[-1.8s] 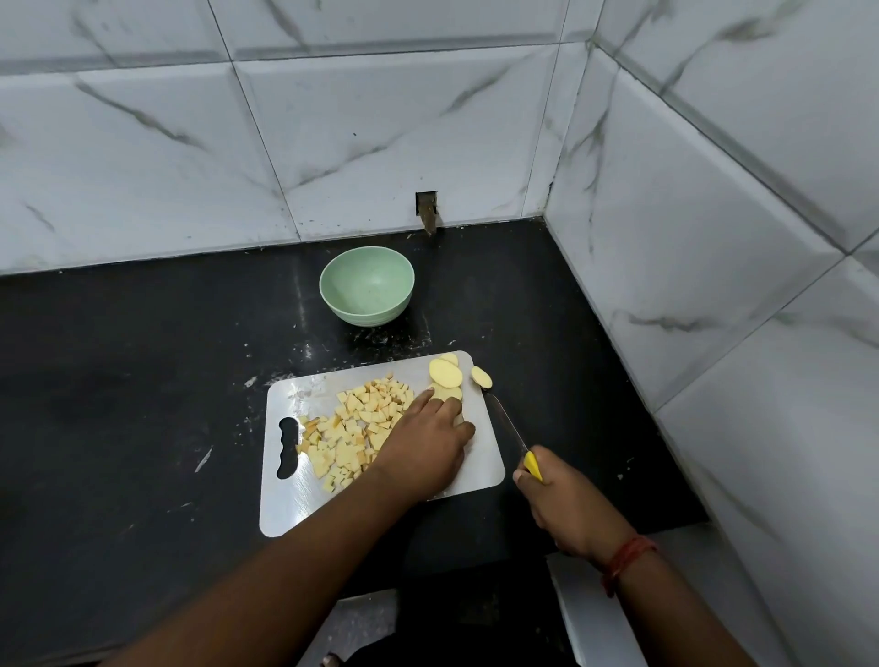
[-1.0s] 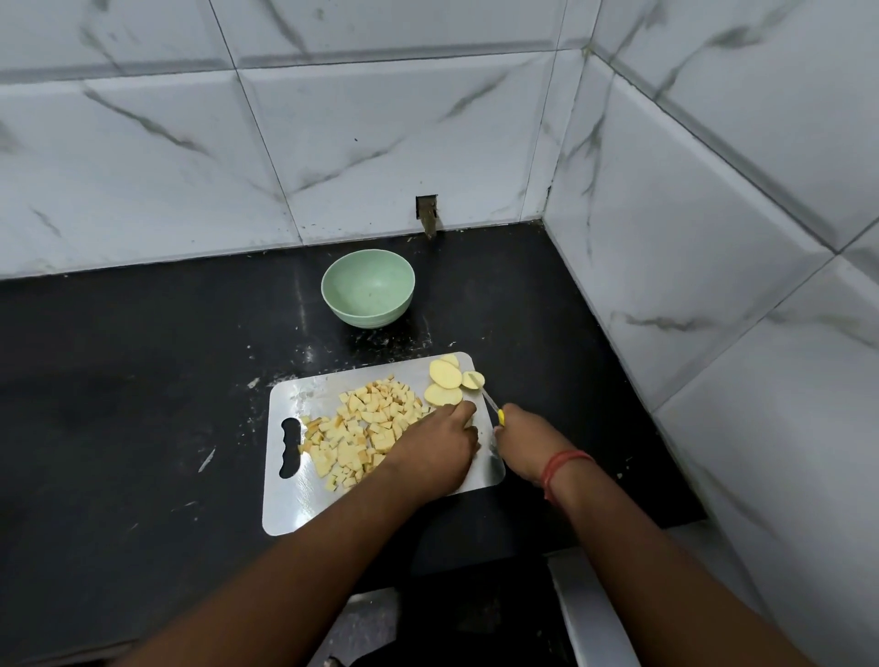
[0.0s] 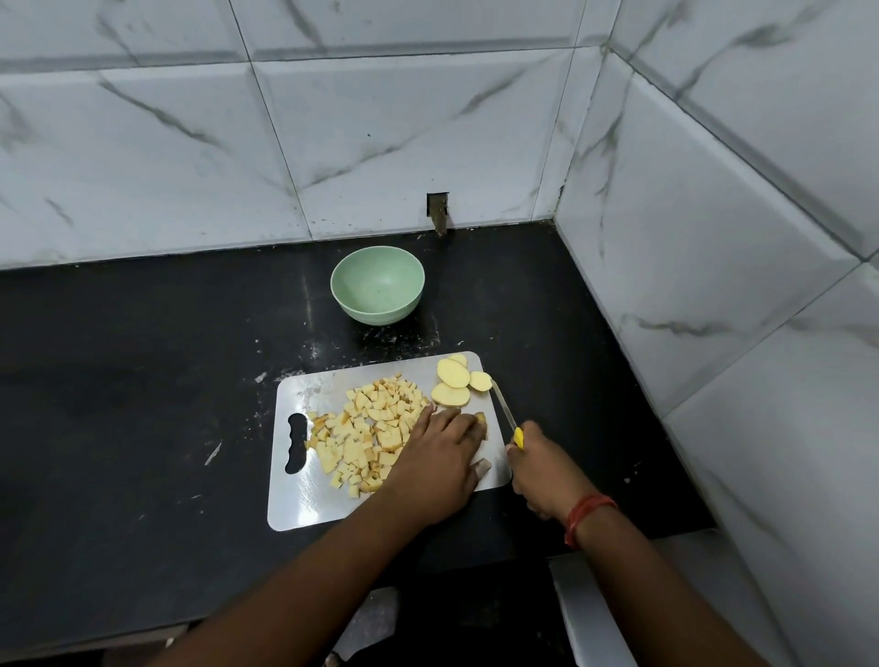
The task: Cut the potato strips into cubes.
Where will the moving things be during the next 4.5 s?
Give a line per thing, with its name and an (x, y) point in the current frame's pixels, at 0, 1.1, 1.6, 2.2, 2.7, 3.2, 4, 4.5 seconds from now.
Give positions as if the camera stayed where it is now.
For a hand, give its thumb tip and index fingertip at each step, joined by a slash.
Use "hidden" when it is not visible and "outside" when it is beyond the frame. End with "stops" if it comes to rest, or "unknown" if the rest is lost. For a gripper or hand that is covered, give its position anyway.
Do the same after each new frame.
yellow-handled knife: (508, 415) (493, 440) (492, 442) (499, 450) (516, 473) (507, 443) (514, 435) (508, 447)
right hand: (509, 443)/(514, 446) (506, 475)/(504, 458) (504, 483)/(502, 458) (517, 494)/(514, 463) (530, 505)/(530, 496) (520, 466)/(519, 463) (522, 463)/(531, 469) (521, 481)/(524, 479)

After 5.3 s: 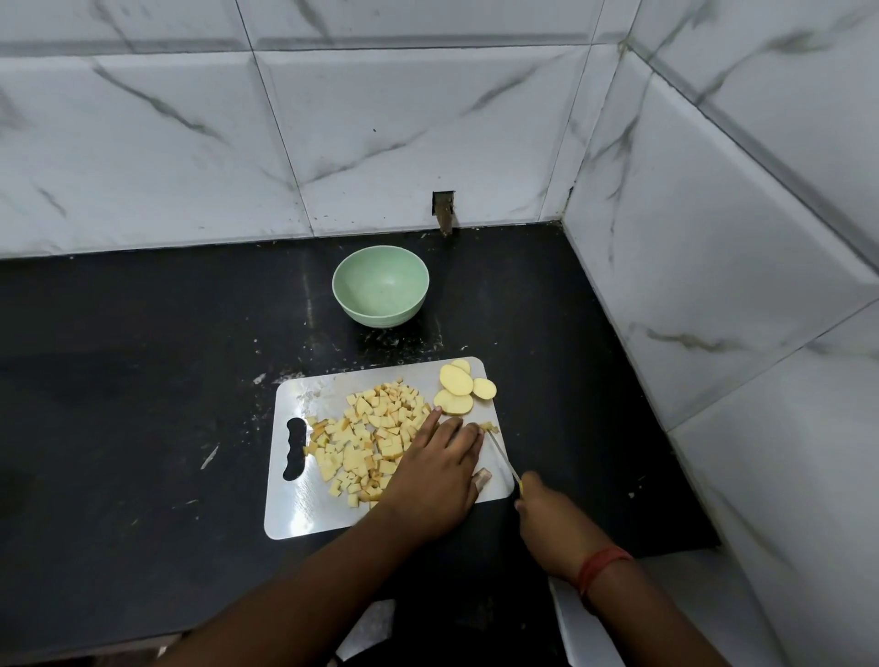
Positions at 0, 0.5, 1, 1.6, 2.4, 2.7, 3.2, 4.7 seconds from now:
yellow-handled knife: (508, 465) (505, 458) (501, 462) (539, 441) (525, 454) (521, 465) (508, 460) (505, 465)
right hand: (521, 503)/(524, 505) (514, 486)/(520, 491) (512, 505)/(515, 502) (535, 471)/(545, 491) (521, 483)/(532, 500) (522, 492)/(538, 508) (517, 496)/(521, 497) (512, 497)/(518, 501)

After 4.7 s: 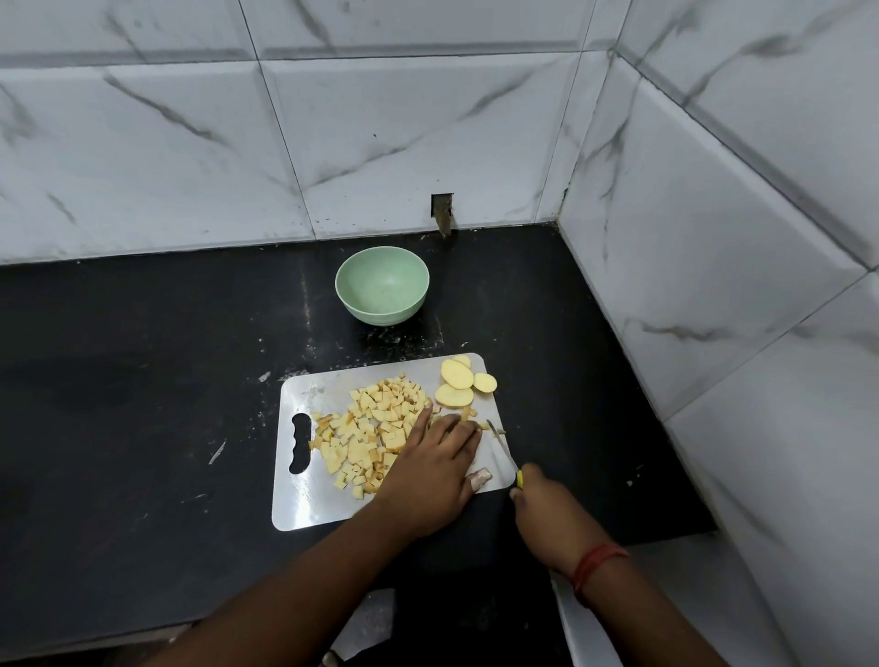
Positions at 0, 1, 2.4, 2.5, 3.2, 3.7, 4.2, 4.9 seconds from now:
yellow-handled knife: (507, 455) (542, 442) (570, 422) (565, 420) (530, 433) (502, 435) stops
small round potato end slice: (485, 382) (485, 382) hidden hidden hidden (486, 422) stops
left hand: (481, 472)/(474, 430) (501, 467)/(491, 428) (509, 407)/(501, 388) (507, 415)/(503, 397) (491, 455)/(490, 418) (484, 460)/(484, 421) (491, 460)/(484, 416) (489, 464)/(478, 423)
right hand: (514, 486)/(520, 490) (539, 476)/(554, 492) (567, 451)/(583, 468) (565, 450)/(579, 467) (530, 461)/(539, 474) (515, 469)/(514, 463) (509, 477)/(512, 457) (511, 474)/(514, 471)

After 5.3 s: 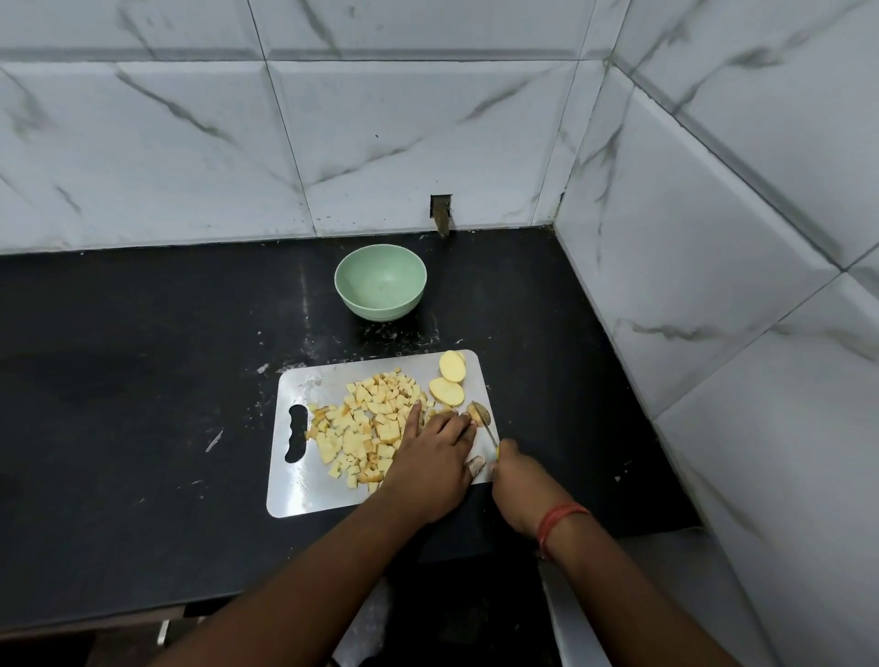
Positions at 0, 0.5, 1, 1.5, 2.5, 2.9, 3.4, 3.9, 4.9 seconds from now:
yellow-handled knife: (490, 435) (490, 432) (490, 433) (497, 445) (503, 456) (520, 472) (516, 447) (512, 444) (501, 454)
small round potato end slice: (478, 414) (478, 410) (479, 412) (485, 420) (488, 428) (489, 430) (482, 426) stops
left hand: (479, 456)/(472, 417) (478, 457)/(469, 420) (478, 457)/(468, 419) (472, 440)/(473, 410) (468, 413)/(496, 423) (465, 418)/(497, 424) (477, 427)/(476, 420) stops
right hand: (505, 471)/(502, 458) (497, 462)/(499, 448) (496, 461)/(499, 456) (503, 474)/(503, 465) (511, 480)/(510, 471) (531, 510)/(543, 514) (521, 478)/(530, 484) (512, 474)/(521, 480) (508, 494)/(509, 489)

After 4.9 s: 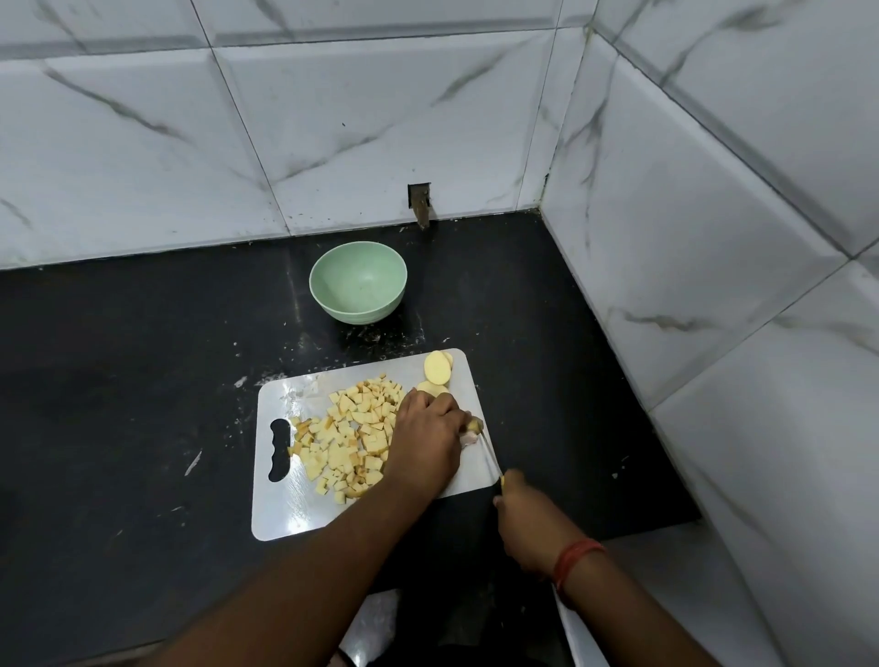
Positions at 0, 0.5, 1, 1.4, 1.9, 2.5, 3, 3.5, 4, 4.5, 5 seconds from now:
yellow-handled knife: (493, 459) (491, 444) (485, 448) (484, 449) (494, 463) (479, 450) (478, 447) (477, 449) (477, 452) (486, 474) (538, 445)
left hand: (469, 435)/(464, 419) (468, 462)/(467, 431) (467, 472)/(465, 431) (468, 469)/(464, 431) (471, 475)/(462, 429) (468, 474)/(457, 429) (467, 472)/(458, 431) (468, 471)/(458, 431) (467, 469)/(457, 432) (465, 468)/(454, 430) (501, 463)/(493, 411)
right hand: (503, 501)/(503, 496) (494, 479)/(502, 485) (495, 491)/(493, 482) (495, 496)/(496, 474) (497, 499)/(504, 500) (491, 493)/(495, 480) (494, 492)/(491, 480) (487, 486)/(489, 472) (484, 490)/(488, 480) (493, 520)/(494, 510) (533, 479)/(543, 499)

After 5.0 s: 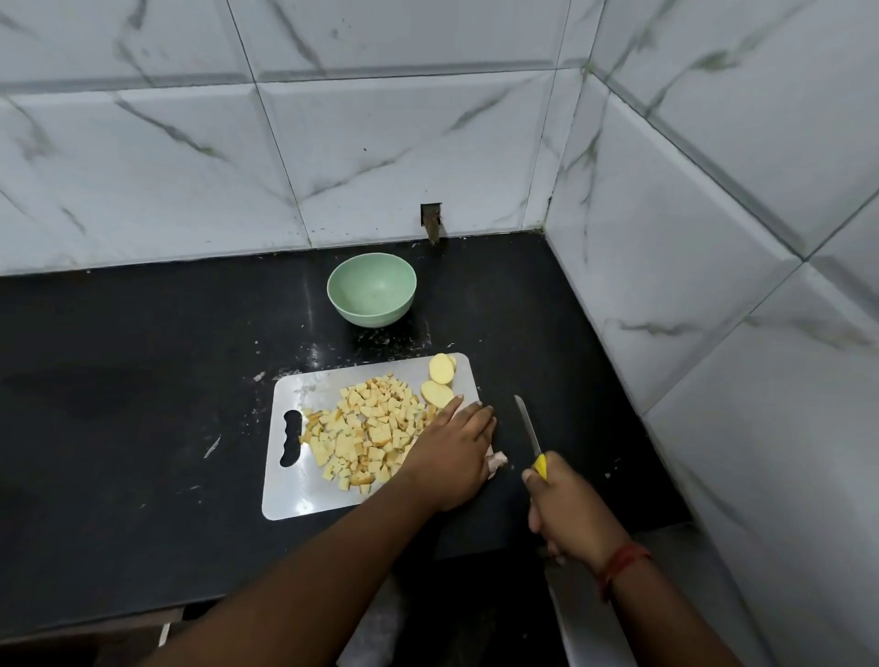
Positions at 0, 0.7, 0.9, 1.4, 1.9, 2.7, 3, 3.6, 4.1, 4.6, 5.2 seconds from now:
yellow-handled knife: (532, 436) (488, 417) (454, 408) (442, 396) (462, 378) (490, 370) (480, 397) (468, 403) (486, 444) (471, 407) (465, 405)
small round potato end slice: (460, 423) (442, 422) (438, 423) hidden hidden hidden hidden hidden hidden hidden hidden
oval potato slice: (438, 393) (438, 393) (438, 393) (438, 393) (438, 394) (464, 411) (460, 403) stops
left hand: (498, 454)/(493, 409) (438, 463)/(424, 414) (428, 462)/(411, 410) (403, 460)/(401, 406) (427, 422)/(427, 389) (461, 454)/(457, 422) (461, 446)/(458, 402) (460, 442)/(463, 403) (462, 443)/(462, 403) (455, 444)/(455, 408) (454, 443)/(454, 410)
right hand: (526, 467)/(535, 486) (493, 450)/(488, 457) (461, 445)/(453, 444) (450, 429)/(439, 421) (459, 404)/(450, 406) (487, 400)/(480, 395) (481, 417)/(489, 418) (473, 444)/(482, 427) (500, 482)/(502, 483) (479, 434)/(483, 434) (472, 440)/(476, 435)

